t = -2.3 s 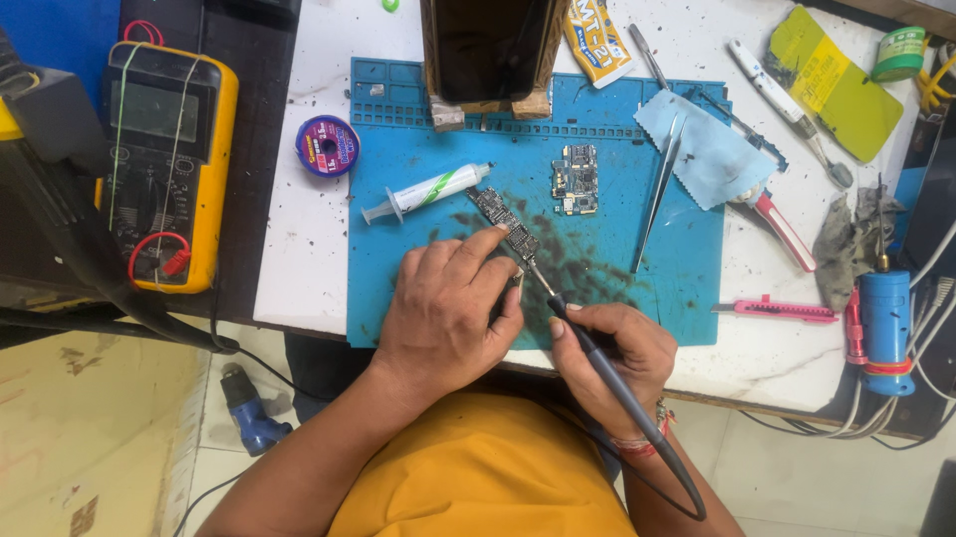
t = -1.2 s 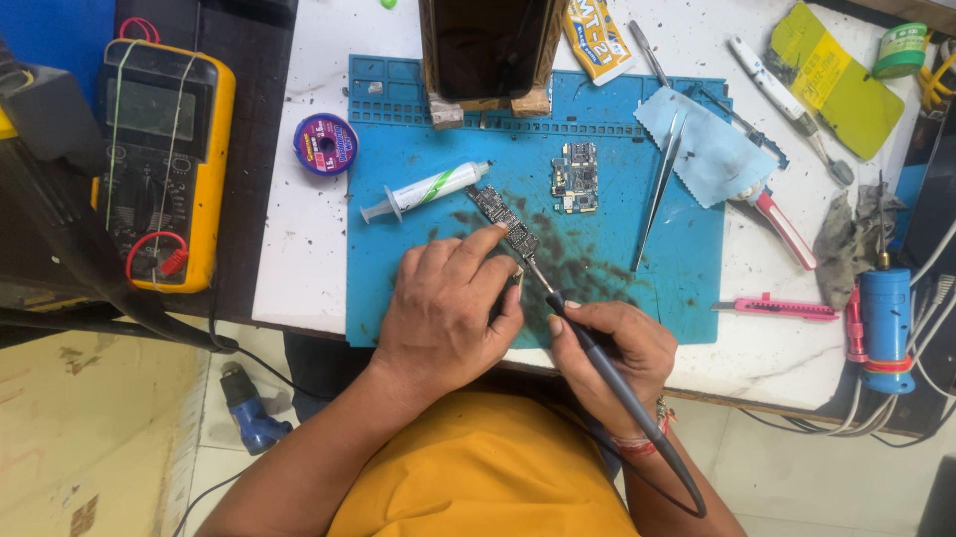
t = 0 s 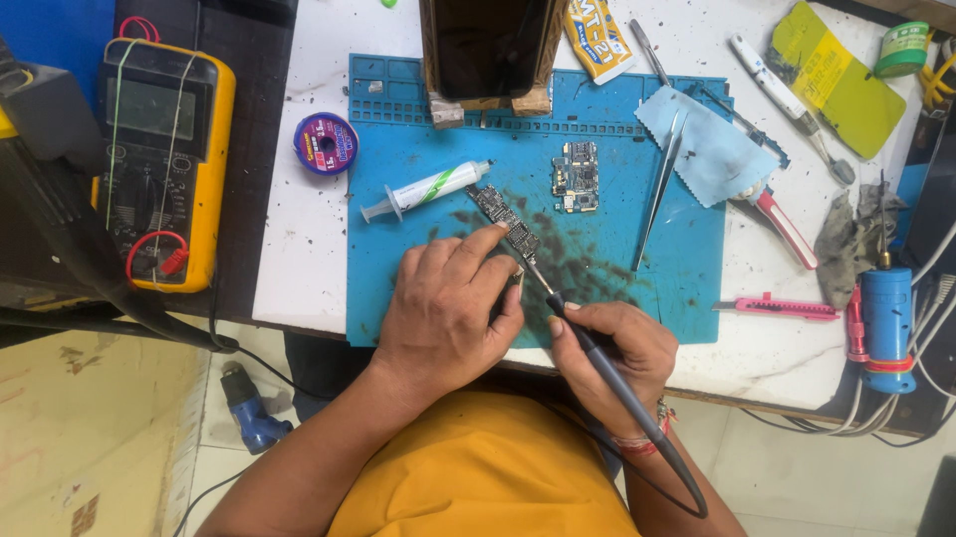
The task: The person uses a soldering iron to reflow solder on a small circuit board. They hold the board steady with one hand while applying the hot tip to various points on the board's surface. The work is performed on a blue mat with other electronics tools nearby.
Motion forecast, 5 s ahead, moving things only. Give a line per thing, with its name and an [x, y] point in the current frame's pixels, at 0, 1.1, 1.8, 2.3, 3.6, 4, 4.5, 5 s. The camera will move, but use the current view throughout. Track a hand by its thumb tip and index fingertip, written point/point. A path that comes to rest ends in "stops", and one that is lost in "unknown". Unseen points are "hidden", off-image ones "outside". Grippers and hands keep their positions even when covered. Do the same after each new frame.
narrow black circuit board: [503, 221] [505, 221] [503, 219] [505, 219] [509, 222] [522, 214] [535, 219] [537, 218]
right hand: [557, 319]/[572, 308] [562, 318]/[578, 311] [566, 313]/[582, 306] [566, 313]/[581, 306] [575, 313]/[593, 305] [576, 314]/[594, 305] [567, 318]/[584, 309] [559, 323]/[576, 314]

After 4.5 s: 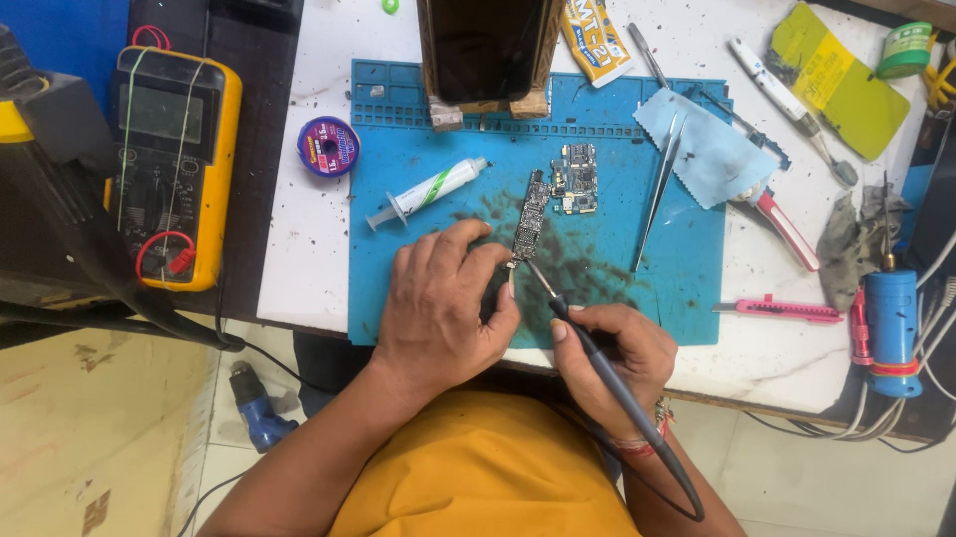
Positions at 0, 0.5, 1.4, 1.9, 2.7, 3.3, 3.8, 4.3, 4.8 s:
narrow black circuit board: [530, 219] [532, 218] [531, 218] [529, 220] [506, 224] stops

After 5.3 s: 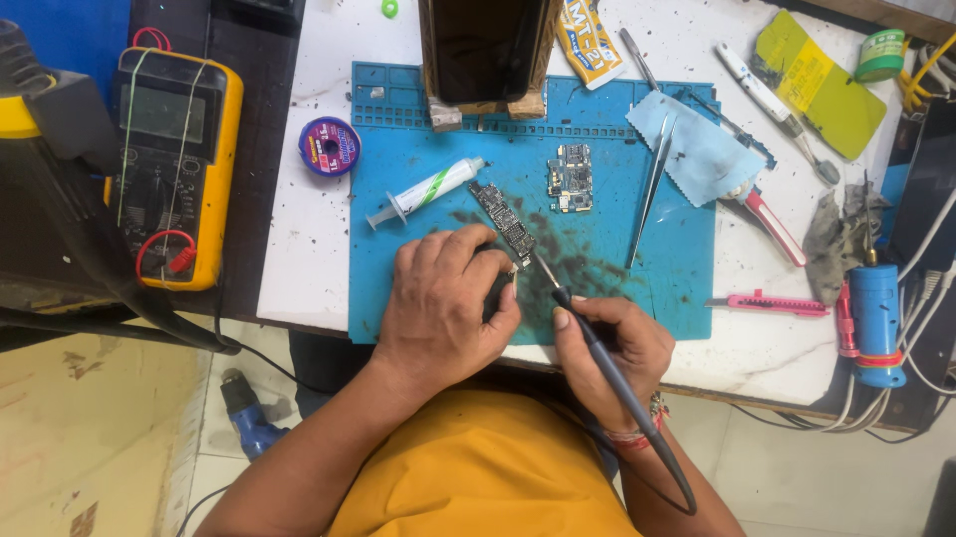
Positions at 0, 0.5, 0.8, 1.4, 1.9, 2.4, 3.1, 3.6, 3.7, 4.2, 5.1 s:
soldering iron: [602, 358] [621, 355] [610, 352] [598, 348] [597, 347] [597, 348] [595, 345] [597, 343] [596, 344] [595, 342] [624, 341]
narrow black circuit board: [503, 221] [512, 253] [504, 249] [501, 256] stops
left hand: [511, 292]/[504, 265] [505, 269]/[527, 217] [509, 275]/[501, 222] [508, 276]/[500, 245] stops
right hand: [565, 308]/[579, 300] [589, 309]/[604, 299] [574, 304]/[589, 294] [560, 303]/[577, 293] [557, 301]/[575, 292] [556, 303]/[576, 293] [554, 303]/[573, 289] [555, 301]/[574, 288] [555, 301]/[574, 288] [554, 300]/[573, 287] [576, 302]/[588, 284]

